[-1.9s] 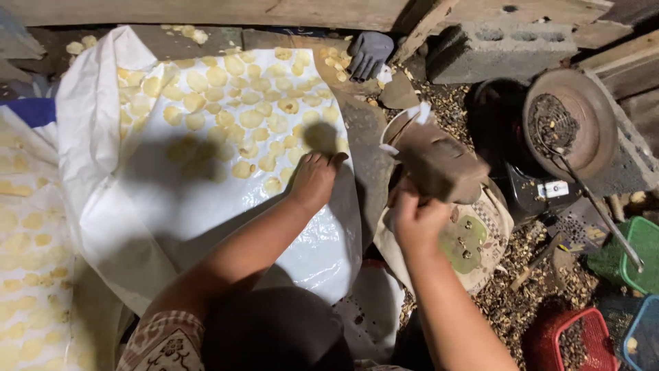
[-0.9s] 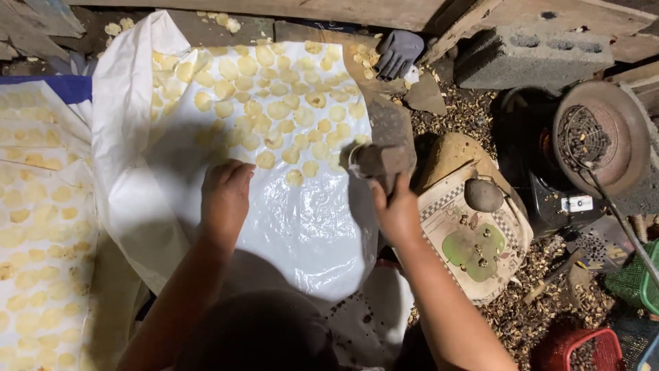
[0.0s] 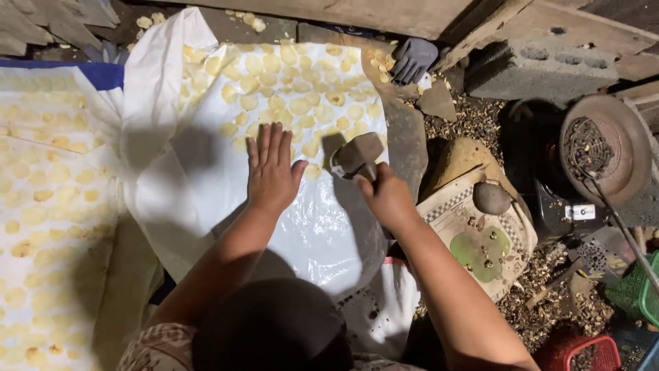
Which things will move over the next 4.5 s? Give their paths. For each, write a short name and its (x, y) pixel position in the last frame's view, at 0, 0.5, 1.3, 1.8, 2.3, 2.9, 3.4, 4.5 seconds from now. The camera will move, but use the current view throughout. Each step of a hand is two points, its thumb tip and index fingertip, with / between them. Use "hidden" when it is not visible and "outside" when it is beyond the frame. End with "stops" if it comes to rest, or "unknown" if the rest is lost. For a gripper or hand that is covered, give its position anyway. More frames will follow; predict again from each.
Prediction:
hammer with brown handle: (359, 157) (355, 153) (346, 180) stops
wire mesh skimmer: (601, 193) (601, 193) (601, 193) (601, 193) (601, 193) (589, 206) (590, 201) (536, 251)
white plastic sheet with yellow chips: (278, 168) (275, 174) (268, 140) (263, 119) stops
left hand: (307, 163)/(289, 133) (308, 164)/(294, 134) (308, 143)/(298, 104) (189, 198)/(181, 183) (334, 281)/(360, 244) (348, 286)/(352, 243) (379, 288)/(404, 261) (482, 238)/(470, 190)
right hand: (356, 182)/(374, 179) (352, 175)/(370, 176) (349, 208)/(368, 193) (527, 233)/(530, 228) (487, 254)/(489, 246) (606, 253)/(598, 239) (596, 256)/(594, 243) (555, 329)/(562, 301)

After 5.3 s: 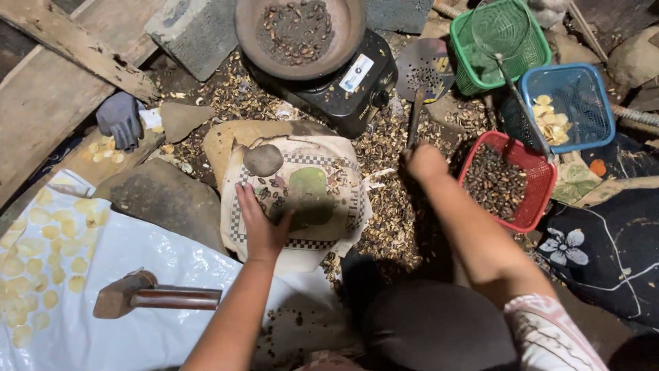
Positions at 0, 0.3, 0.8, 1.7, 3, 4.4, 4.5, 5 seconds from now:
perforated metal spatula with wooden handle: (420, 93) (421, 82) (426, 13) (318, 49) (307, 29) stops
round grey stone: (263, 160) (263, 160) (263, 160) (263, 160) (245, 167) (296, 173) (295, 177) (297, 172)
left hand: (294, 215)/(249, 184) (293, 222)/(252, 188) (291, 218)/(258, 192) (287, 221)/(260, 195) (268, 220)/(241, 195) (269, 194)/(267, 188) stops
right hand: (407, 152)/(420, 152) (417, 134)/(420, 136) (427, 120)/(433, 90) (358, 71)/(358, 70) (248, 182)/(228, 156) (289, 187)/(288, 167) (288, 189)/(286, 170) (290, 186)/(291, 165)

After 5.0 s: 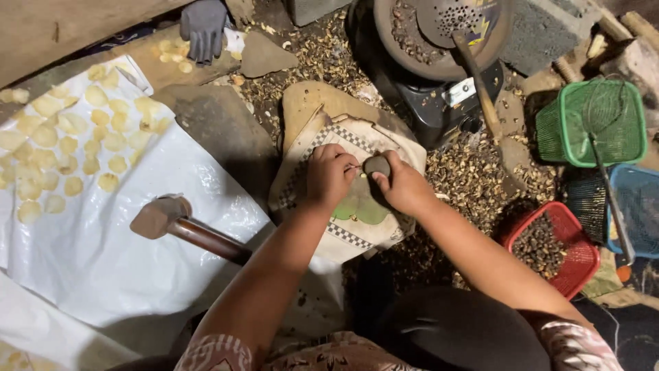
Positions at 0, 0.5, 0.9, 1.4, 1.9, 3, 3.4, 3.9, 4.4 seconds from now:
round grey stone: (377, 166) (361, 167) (388, 170) (370, 154) (366, 169) (365, 168) (360, 161) (368, 158) (355, 164)
left hand: (354, 173)/(355, 166) (343, 177)/(345, 168) (349, 177)/(348, 171) (349, 180)/(347, 166) (351, 180)/(348, 172) (341, 174)/(342, 163) (345, 175)/(343, 167) (339, 171)/(340, 162) (343, 178)/(339, 162)
right hand: (378, 179)/(385, 159) (367, 180)/(373, 156) (387, 177)/(398, 153) (370, 164)/(379, 142) (363, 182)/(375, 164) (366, 188)/(364, 165) (366, 177)/(366, 153) (371, 168)/(376, 148) (360, 178)/(362, 152)

